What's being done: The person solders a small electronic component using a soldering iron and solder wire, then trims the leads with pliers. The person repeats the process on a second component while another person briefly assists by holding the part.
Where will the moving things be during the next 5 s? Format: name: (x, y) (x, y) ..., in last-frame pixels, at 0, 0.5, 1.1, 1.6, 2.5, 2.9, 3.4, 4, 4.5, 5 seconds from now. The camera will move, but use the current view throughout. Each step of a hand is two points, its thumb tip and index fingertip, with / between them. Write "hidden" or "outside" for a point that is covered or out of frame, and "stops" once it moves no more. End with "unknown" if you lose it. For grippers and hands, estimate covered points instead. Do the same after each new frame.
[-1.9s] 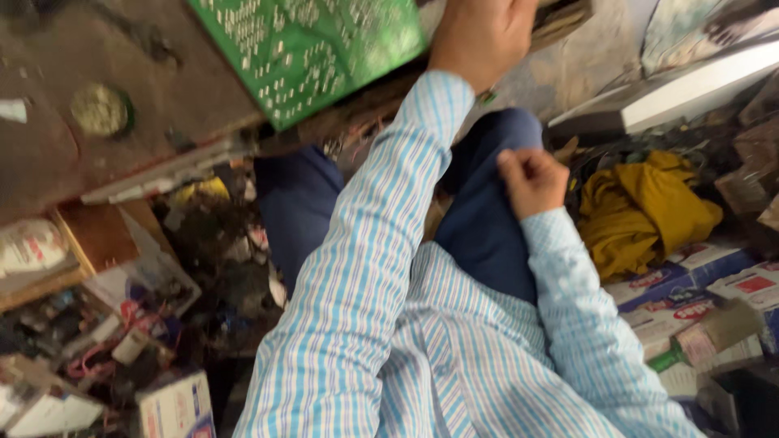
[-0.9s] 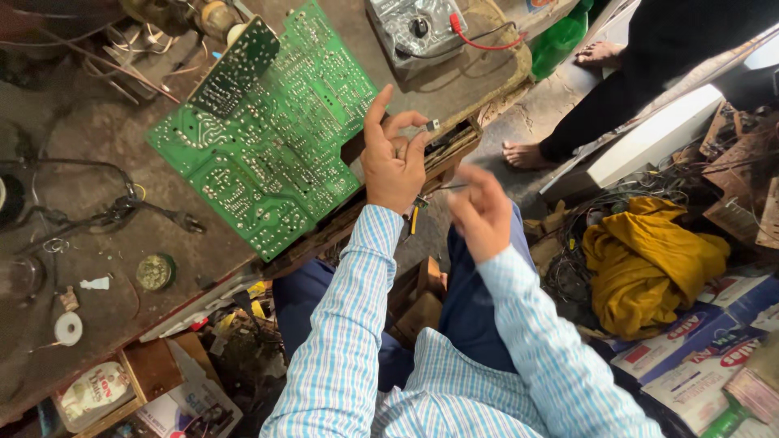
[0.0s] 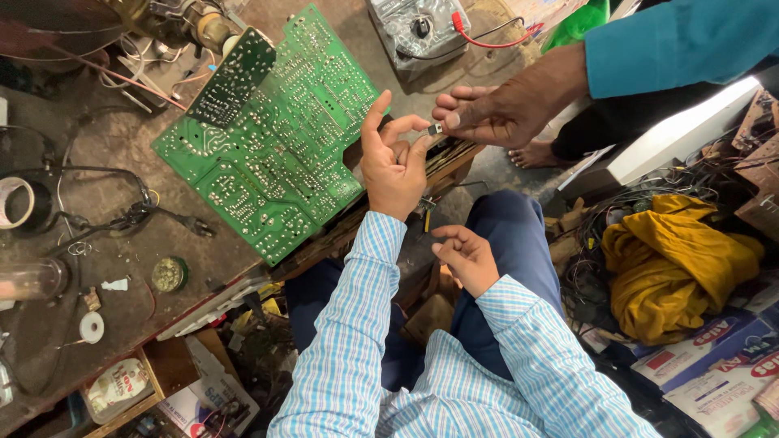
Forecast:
small black transistor with metal tab: (435, 129) (436, 130) (446, 111) (446, 111) hidden hidden hidden hidden hidden hidden
small green component with thin wire lead: hidden hidden (420, 222) (405, 249) (382, 289) (392, 263) (433, 150) (334, 254) (261, 330) (186, 320)
left hand: (425, 140)/(387, 95) (428, 140)/(389, 95) (416, 223)/(397, 180) (393, 246)/(405, 237) (373, 296)/(376, 293) (384, 269)/(387, 265) (425, 157)/(425, 157) (387, 251)/(392, 246) (255, 340)/(261, 340) (148, 363)/(158, 358)
right hand: (437, 247)/(433, 236) (437, 246)/(433, 235) (461, 221)/(459, 213) (481, 188)/(483, 177) (449, 130)/(441, 115) (469, 125)/(457, 117) (476, 126)/(466, 109) (369, 197)/(374, 190) (361, 194)/(365, 198) (400, 287)/(386, 291)

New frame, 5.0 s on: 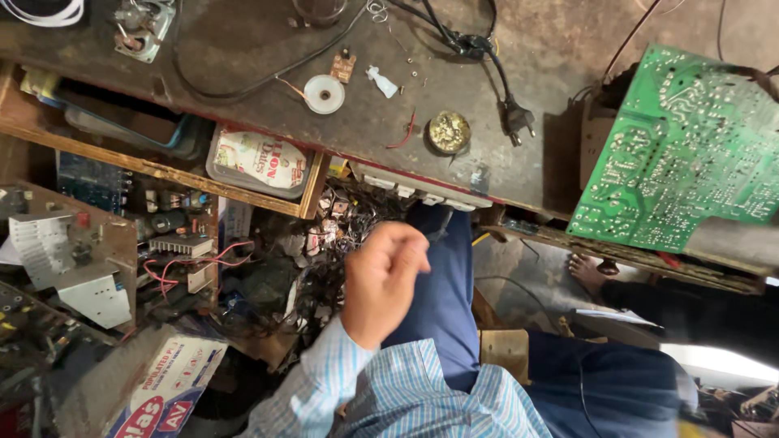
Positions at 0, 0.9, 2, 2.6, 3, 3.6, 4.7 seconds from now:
small green component with thin wire lead: (471, 233) (349, 93) (348, 90) (346, 91) (345, 92) (339, 92) (336, 82)
yellow-handled soldering iron: hidden (501, 95) (489, 88) (437, 138) (451, 134) (423, 143) (413, 146)
left hand: (418, 240)/(418, 240) (337, 99)/(340, 102) (335, 95)/(337, 100) (336, 93)/(337, 98) (333, 93)/(336, 97) (330, 92)/(334, 97) (323, 82)/(340, 94)
right hand: (664, 386)/(626, 368) (509, 92)/(523, 81) (497, 90)/(503, 82) (444, 149)/(447, 129) (454, 143)/(462, 130) (432, 155)/(435, 134) (420, 162)/(422, 138)

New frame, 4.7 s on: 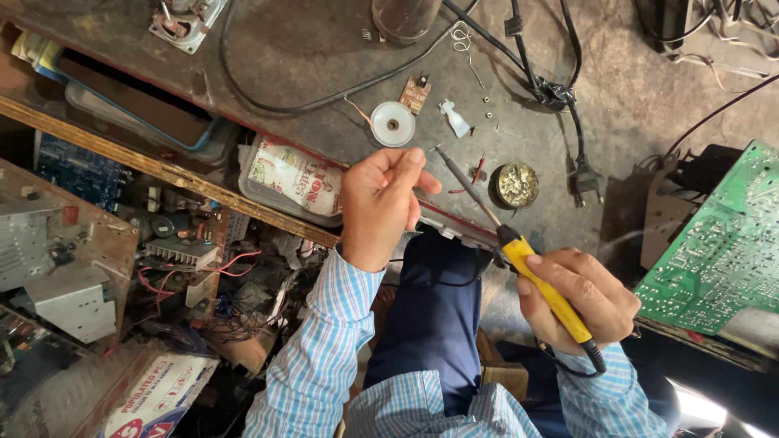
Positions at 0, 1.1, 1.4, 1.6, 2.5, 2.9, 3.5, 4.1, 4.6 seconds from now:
small green component with thin wire lead: (427, 152) (534, 390) outside outside outside outside outside outside outside
yellow-handled soldering iron: (521, 255) outside outside outside outside outside outside outside outside
left hand: (416, 152)/(426, 163) (539, 364)/(533, 360) outside outside outside outside outside outside outside
right hand: (523, 273)/(537, 254) outside outside outside outside outside outside outside outside

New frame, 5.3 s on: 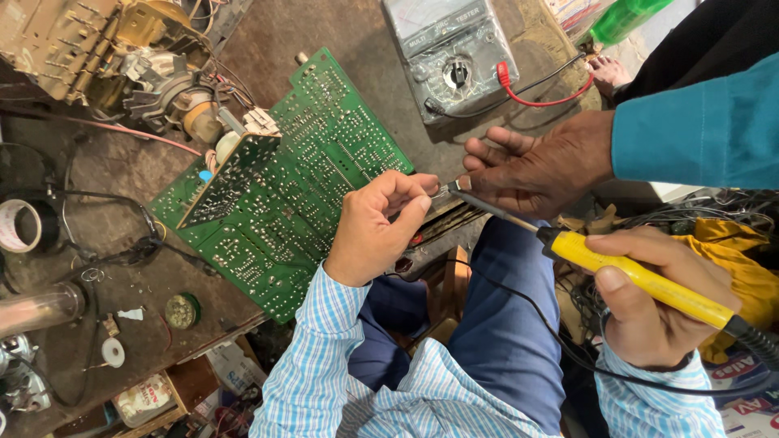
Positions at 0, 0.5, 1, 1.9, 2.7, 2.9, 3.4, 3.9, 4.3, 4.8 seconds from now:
small black transistor with metal tab: (450, 187) (450, 187) (450, 187) (450, 187) (450, 187) (450, 187) (450, 187) (450, 187) (450, 187) (451, 207)
small green component with thin wire lead: (435, 196) (434, 196) (434, 197) (435, 199) (434, 199) (435, 198) (436, 212) (437, 234) (437, 266) (441, 295)
yellow-handled soldering iron: (573, 248) (570, 248) (566, 249) (577, 248) (577, 248) (581, 252) (660, 317) outside outside outside
right hand: (605, 264)/(607, 240) (602, 265)/(604, 240) (599, 262)/(599, 236) (610, 262)/(609, 240) (613, 262)/(613, 235) (620, 268)/(618, 245) (684, 393)/(695, 350) outside outside outside

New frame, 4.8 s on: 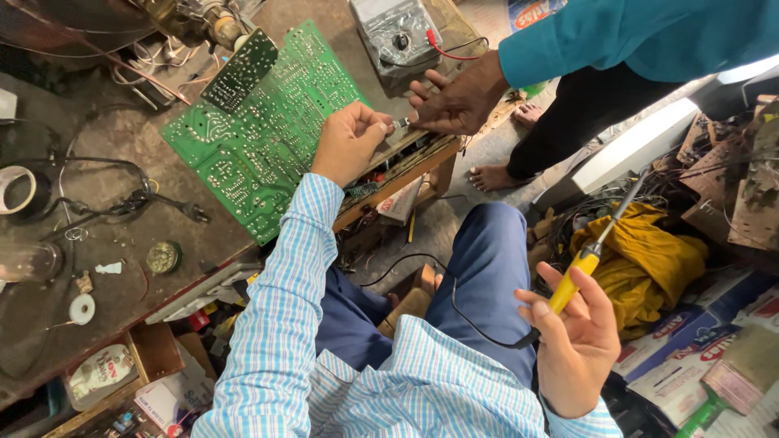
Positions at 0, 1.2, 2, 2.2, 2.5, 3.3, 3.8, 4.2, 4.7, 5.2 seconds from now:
small black transistor with metal tab: (403, 123) (336, 229) (259, 306) (285, 277) (350, 258) (467, 283) (460, 290) (464, 296) (461, 289) (459, 282)
small green component with thin wire lead: (391, 127) (290, 261) (178, 334) (204, 311) (286, 293) (466, 311) (472, 314) (471, 310) stops
yellow-handled soldering iron: (585, 263) (387, 200) hidden hidden hidden hidden hidden hidden hidden hidden
left hand: (388, 119)/(385, 122) (274, 253)/(281, 246) (169, 343)/(180, 337) (198, 323)/(206, 318) (280, 305)/(286, 298) (431, 300)/(429, 275) (454, 291)/(459, 276) (459, 293)/(462, 277) (456, 309)/(466, 289) (459, 298)/(457, 268)
right hand: (542, 309)/(575, 268) (376, 201)/(376, 187) (283, 220)/(294, 205) (305, 277)/(305, 268) (301, 322)/(296, 295) (466, 331)/(464, 319) (471, 340)/(470, 326) (474, 328)/(473, 316) (474, 323)/(468, 315) (472, 322)/(468, 309)

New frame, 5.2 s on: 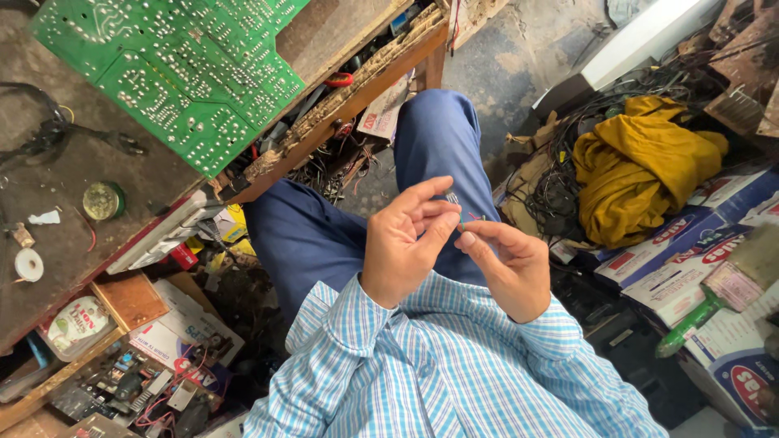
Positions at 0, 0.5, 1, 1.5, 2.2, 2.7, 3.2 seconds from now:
small black transistor with metal tab: (452, 197) (452, 190) (434, 204) (370, 216) (142, 322) (105, 304) (271, 163)
small green component with thin wire lead: (460, 226) (460, 217) (440, 223) (381, 232) (188, 353) (157, 318) hidden
wooden tool drawer: (338, 114) (338, 114) (338, 114) (338, 114) (342, 112) (374, 190) (325, 191)
pliers with red and yellow handles: (340, 80) (340, 80) (340, 80) (340, 80) (340, 80) (340, 80) (389, 112)
left hand: (452, 216)/(449, 183) (452, 222)/(452, 190) (440, 236)/(438, 202) (374, 237)/(369, 201) (181, 347)/(152, 316) (138, 321)/(89, 292) (277, 179)/(269, 147)
right hand: (467, 240)/(462, 227) (460, 242)/(454, 228) (447, 244)/(442, 230) (391, 252)/(383, 239) (339, 145)/(317, 132) (397, 226)/(379, 208) (358, 139)/(347, 115)

